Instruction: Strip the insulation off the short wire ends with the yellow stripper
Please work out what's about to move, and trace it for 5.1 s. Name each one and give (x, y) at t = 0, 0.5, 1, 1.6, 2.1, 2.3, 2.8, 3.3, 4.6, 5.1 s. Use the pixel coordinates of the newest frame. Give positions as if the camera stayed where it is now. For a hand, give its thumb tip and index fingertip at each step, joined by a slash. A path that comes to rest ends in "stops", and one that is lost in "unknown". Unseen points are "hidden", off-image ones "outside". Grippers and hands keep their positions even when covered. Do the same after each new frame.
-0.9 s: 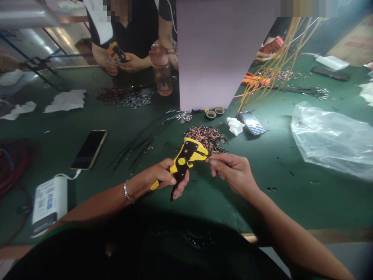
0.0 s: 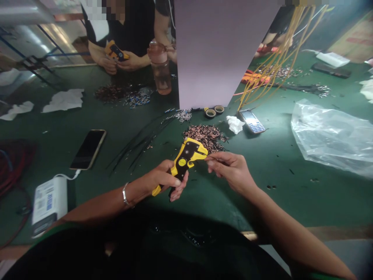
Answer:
yellow and black wire stripper: (182, 163) (180, 157) (180, 157) (180, 158) (182, 160) (182, 160) (190, 164) (168, 136) (177, 147) (178, 149)
left hand: (181, 186)/(184, 183) (181, 180)/(184, 176) (183, 176)/(186, 171) (186, 177)/(186, 174) (189, 180)/(189, 171) (190, 180)/(189, 171) (186, 210)/(204, 181) (168, 167)/(180, 139) (160, 179)/(189, 160) (160, 180)/(188, 161)
right hand: (207, 162)/(205, 160) (205, 167)/(203, 174) (181, 184)/(181, 188) (173, 192)/(181, 161) (172, 192)/(181, 157) (173, 190)/(180, 165) (189, 174)/(188, 166) (200, 143)/(194, 143) (217, 145)/(209, 145) (214, 150)/(206, 149)

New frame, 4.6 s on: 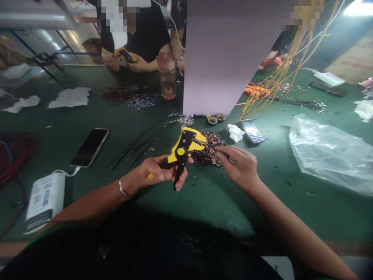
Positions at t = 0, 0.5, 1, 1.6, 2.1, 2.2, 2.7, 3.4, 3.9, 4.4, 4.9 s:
short black wire piece: (213, 149) (211, 154) (210, 154) (210, 155) (210, 155) (210, 155) (210, 155) (211, 156) (211, 155) (211, 156) (215, 154)
left hand: (162, 181)/(191, 165) (162, 182)/(190, 166) (162, 183)/(189, 167) (164, 184)/(190, 168) (166, 184)/(189, 169) (167, 184)/(189, 170) (167, 184)/(188, 171) (172, 184)/(185, 174) (179, 184)/(183, 177) (176, 180)/(180, 175) (170, 176)/(185, 168)
right hand: (219, 152)/(211, 151) (216, 157)/(208, 156) (215, 158)/(208, 157) (216, 158)/(208, 159) (216, 159)/(208, 159) (216, 159)/(208, 159) (216, 159)/(208, 160) (217, 159)/(209, 159) (216, 158)/(209, 158) (215, 158)/(208, 158) (217, 156)/(211, 156)

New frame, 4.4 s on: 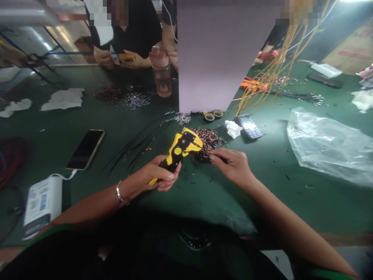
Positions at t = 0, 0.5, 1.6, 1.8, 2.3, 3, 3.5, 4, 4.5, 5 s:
left hand: (172, 180)/(176, 174) (165, 176)/(180, 167) (162, 182)/(188, 173) (162, 183)/(188, 173) (163, 184)/(188, 174) (164, 183)/(186, 174) (166, 184)/(184, 177) (167, 186)/(182, 177) (169, 186)/(178, 180) (173, 186)/(178, 179)

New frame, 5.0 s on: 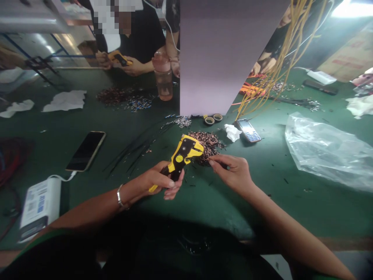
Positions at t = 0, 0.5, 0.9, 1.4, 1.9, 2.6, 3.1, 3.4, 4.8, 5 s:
yellow and black wire stripper: (179, 159) (178, 154) (175, 150) (176, 152) (192, 173) (190, 170) (188, 168) (187, 168) (178, 153) (178, 155)
short black wire piece: (207, 159) (209, 157) (211, 155) (208, 157) hidden hidden hidden (201, 176) (202, 164) (207, 160)
left hand: (174, 189)/(180, 181) (173, 182)/(178, 175) (167, 179)/(180, 169) (166, 183)/(185, 168) (179, 186)/(189, 166) (179, 183)/(188, 161) (178, 180)/(184, 168) (178, 179)/(183, 170) (168, 176)/(189, 164) (164, 177)/(189, 169)
right hand: (212, 161)/(205, 162) (212, 159)/(207, 160) (215, 158)/(209, 159) (213, 161)/(206, 164) (204, 173)/(201, 180) (200, 175)/(204, 181) (199, 176)/(204, 182) (198, 177)/(202, 184) (205, 165)/(202, 167) (209, 162)/(206, 162)

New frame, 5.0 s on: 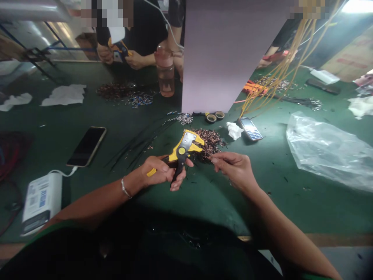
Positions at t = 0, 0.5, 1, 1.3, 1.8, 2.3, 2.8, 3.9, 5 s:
yellow and black wire stripper: (181, 152) (184, 158) (184, 158) (184, 158) (183, 158) (183, 158) (183, 158) (183, 159) (190, 164)
left hand: (167, 173)/(192, 166) (165, 178)/(192, 176) (168, 180)/(189, 179) (170, 181)/(187, 180) (171, 181)/(185, 180) (171, 181)/(185, 180) (172, 181)/(184, 180) (180, 186)/(185, 181) (189, 190)/(191, 182)
right hand: (212, 160)/(209, 160) (211, 162)/(208, 163) (211, 163)/(207, 164) (212, 162)/(208, 164) (212, 163)/(209, 163) (213, 163)/(210, 163) (214, 163)/(210, 162) (216, 158)/(212, 152) (178, 173)/(180, 174)

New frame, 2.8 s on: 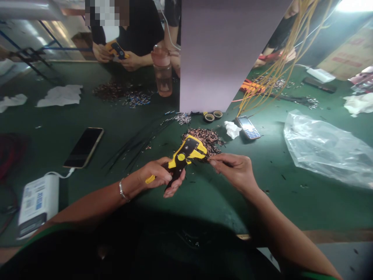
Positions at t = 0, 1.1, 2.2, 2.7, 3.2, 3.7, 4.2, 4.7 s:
yellow and black wire stripper: (181, 158) (181, 159) (188, 164) (188, 165) (183, 163) (182, 160) (173, 151) (172, 144)
short black wire piece: hidden hidden hidden hidden hidden hidden (210, 148) (198, 164)
left hand: (170, 181)/(182, 180) (178, 186)/(183, 181) (188, 190)/(189, 182) (189, 187)/(189, 181) (190, 186)/(186, 180) (186, 182)/(182, 177) (182, 174)/(181, 167) (182, 166)/(179, 158)
right hand: (211, 162)/(208, 161) (214, 158)/(210, 151) (176, 173)/(179, 174) (175, 173)/(178, 175) (217, 152)/(211, 140) (213, 152)/(207, 150) (215, 151)/(208, 149) (204, 166)/(196, 168)

